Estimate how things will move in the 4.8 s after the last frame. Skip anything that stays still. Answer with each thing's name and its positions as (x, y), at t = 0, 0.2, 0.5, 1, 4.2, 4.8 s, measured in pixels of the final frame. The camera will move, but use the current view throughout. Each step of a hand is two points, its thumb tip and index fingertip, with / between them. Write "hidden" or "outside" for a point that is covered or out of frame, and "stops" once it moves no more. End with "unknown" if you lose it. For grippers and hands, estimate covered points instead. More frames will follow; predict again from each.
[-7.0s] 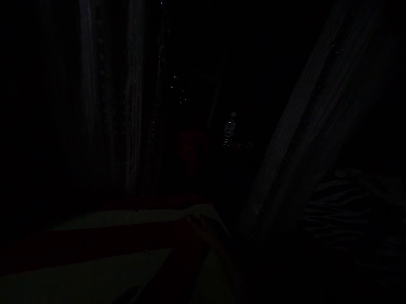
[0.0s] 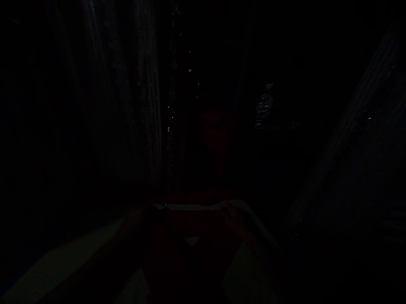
left hand: (162, 214)/(157, 217) (158, 212)/(159, 208) (168, 233)/(177, 219) (168, 230)/(179, 218) (168, 230)/(175, 222) (170, 232)/(178, 220)

